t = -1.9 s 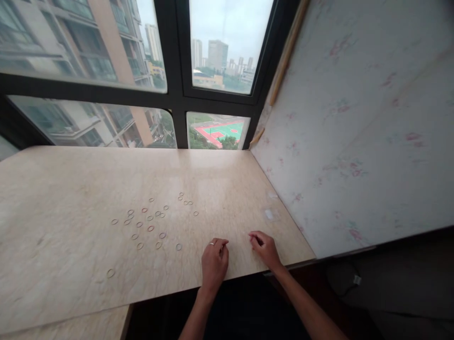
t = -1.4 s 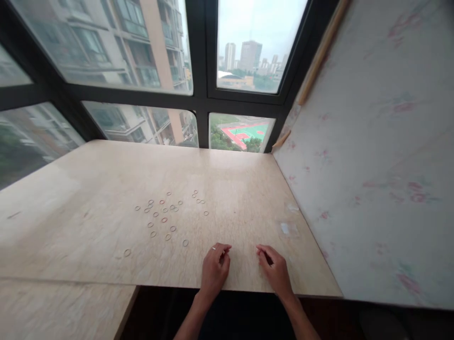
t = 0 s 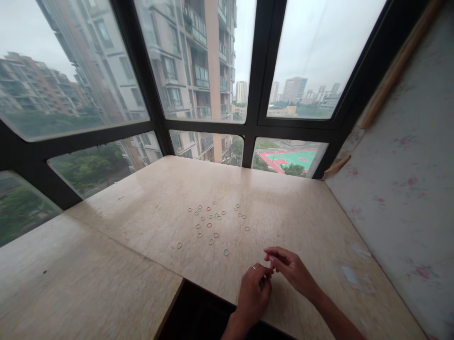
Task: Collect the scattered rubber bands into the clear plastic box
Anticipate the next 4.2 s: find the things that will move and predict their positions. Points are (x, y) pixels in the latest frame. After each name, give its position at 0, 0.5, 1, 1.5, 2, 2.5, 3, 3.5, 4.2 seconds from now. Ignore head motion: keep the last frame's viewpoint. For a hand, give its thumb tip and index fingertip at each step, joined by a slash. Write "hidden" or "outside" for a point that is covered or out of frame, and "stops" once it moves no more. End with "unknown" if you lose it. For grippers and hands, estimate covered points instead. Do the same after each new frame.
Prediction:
yellow rubber band: (244, 216) (243, 215) (242, 214) (241, 213) (244, 211) (296, 226) (369, 259) (370, 264) hidden
left hand: (265, 280)/(274, 278) (267, 287)/(277, 281) (267, 284)/(277, 283) (267, 283)/(277, 283) (266, 279)/(275, 279) (270, 277)/(276, 278) (273, 275)/(275, 276) stops
right hand: (270, 257)/(264, 253) (242, 219)/(237, 217) (244, 216)/(241, 213) (243, 216)/(244, 219) (245, 209)/(244, 212) (297, 224)/(295, 227) (369, 259)/(364, 260) (376, 270)/(363, 258) (381, 283)/(372, 277)

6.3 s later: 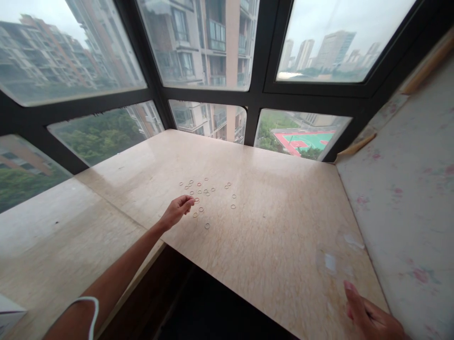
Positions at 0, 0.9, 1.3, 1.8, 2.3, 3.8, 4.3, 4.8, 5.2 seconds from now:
yellow rubber band: (196, 200) (328, 246) hidden hidden hidden hidden hidden hidden hidden
yellow rubber band: (195, 214) (195, 214) (195, 214) (195, 214) (195, 214) (238, 205) (306, 219) (304, 235) (299, 232)
left hand: (195, 200)/(195, 204) (323, 240)/(329, 246) (315, 238)/(322, 243) (256, 247)/(263, 249) unknown

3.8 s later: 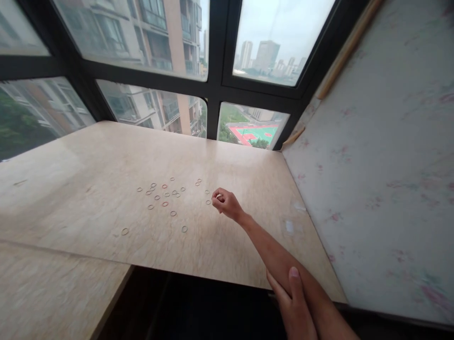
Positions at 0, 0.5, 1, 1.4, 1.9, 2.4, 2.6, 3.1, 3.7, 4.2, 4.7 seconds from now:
yellow rubber band: (214, 200) (274, 199) (271, 213) (267, 211) (270, 212) (286, 209) (291, 216) hidden hidden hidden hidden
left hand: (296, 271)/(295, 263) (359, 337)/(315, 296) (363, 329)/(324, 294) (351, 297)/(338, 288) (317, 284)/(319, 294) (279, 252)/(280, 261) (280, 254)/(280, 264) (281, 257)/(282, 265) (238, 232)/(239, 229) (196, 186)/(196, 185) (197, 183)/(197, 187)
right hand: (213, 200)/(214, 201) (274, 195)/(271, 196) (284, 205)/(279, 204) (268, 210)/(265, 212) (274, 210)/(272, 213) (286, 208)/(286, 211) (292, 214)/(291, 217) (293, 226)/(289, 229) (276, 252)/(271, 248) stops

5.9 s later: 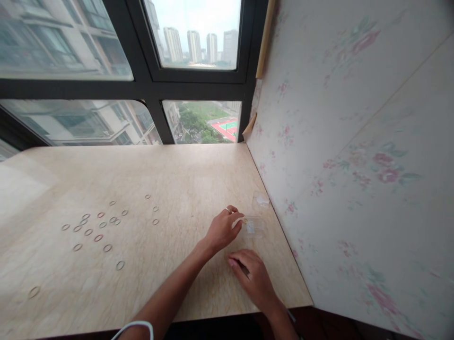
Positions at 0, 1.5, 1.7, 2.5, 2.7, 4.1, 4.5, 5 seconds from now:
yellow rubber band: (34, 292) (34, 292) (34, 292) (34, 292) (34, 292) (34, 292) (52, 295) (68, 278)
left hand: (240, 221)/(245, 217) (248, 233)/(250, 224) (249, 231)/(248, 222) (201, 246)/(205, 235) (180, 252)/(187, 245) unknown
right hand: (232, 260)/(227, 261) (232, 260)/(227, 260) (231, 260)/(226, 261) (229, 262)/(227, 262) (226, 261)/(226, 259) (32, 300)/(37, 299) (53, 291)/(58, 290) (67, 278)/(67, 277)

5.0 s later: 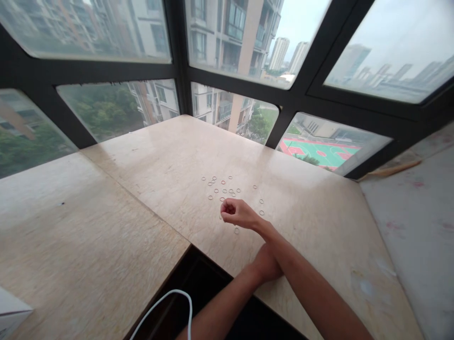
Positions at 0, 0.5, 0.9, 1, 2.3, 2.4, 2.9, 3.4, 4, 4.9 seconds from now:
yellow rubber band: (222, 216) (310, 234) (375, 269) (386, 274) hidden hidden hidden hidden hidden hidden
yellow rubber band: (255, 187) (255, 187) (255, 187) (255, 187) (255, 187) (255, 187) (255, 187) (255, 184) (270, 191) (375, 260)
right hand: (223, 216)/(223, 216) (315, 226)/(315, 225) (389, 267)/(379, 263) (400, 273)/(390, 268) (375, 321)/(362, 309) (374, 321)/(361, 309) (365, 320)/(354, 306) (366, 320)/(354, 307) (369, 320)/(356, 308) (384, 324)/(366, 311)

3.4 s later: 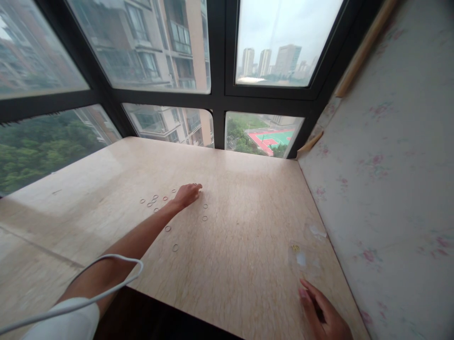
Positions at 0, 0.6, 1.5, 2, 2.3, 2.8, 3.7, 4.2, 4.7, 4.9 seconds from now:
yellow rubber band: (200, 192) (204, 196) (295, 234) (311, 245) hidden hidden hidden hidden hidden hidden
yellow rubber band: (205, 218) (205, 218) (205, 218) (205, 218) (205, 218) (205, 218) (205, 218) (205, 220) (216, 215) (257, 225)
left hand: (197, 192)/(201, 190) (204, 195)/(204, 192) (296, 234)/(296, 234) (311, 246)/(313, 241) (303, 251)/(301, 237) (294, 261)/(288, 237) (247, 242)/(252, 235) unknown
right hand: (302, 295)/(298, 284) (301, 295)/(297, 286) (309, 295)/(297, 287) (310, 295)/(298, 287) (310, 295)/(298, 288) (307, 294)/(297, 287) (213, 221)/(211, 215) (206, 222)/(206, 224) (216, 214)/(218, 216) (258, 225)/(258, 226)

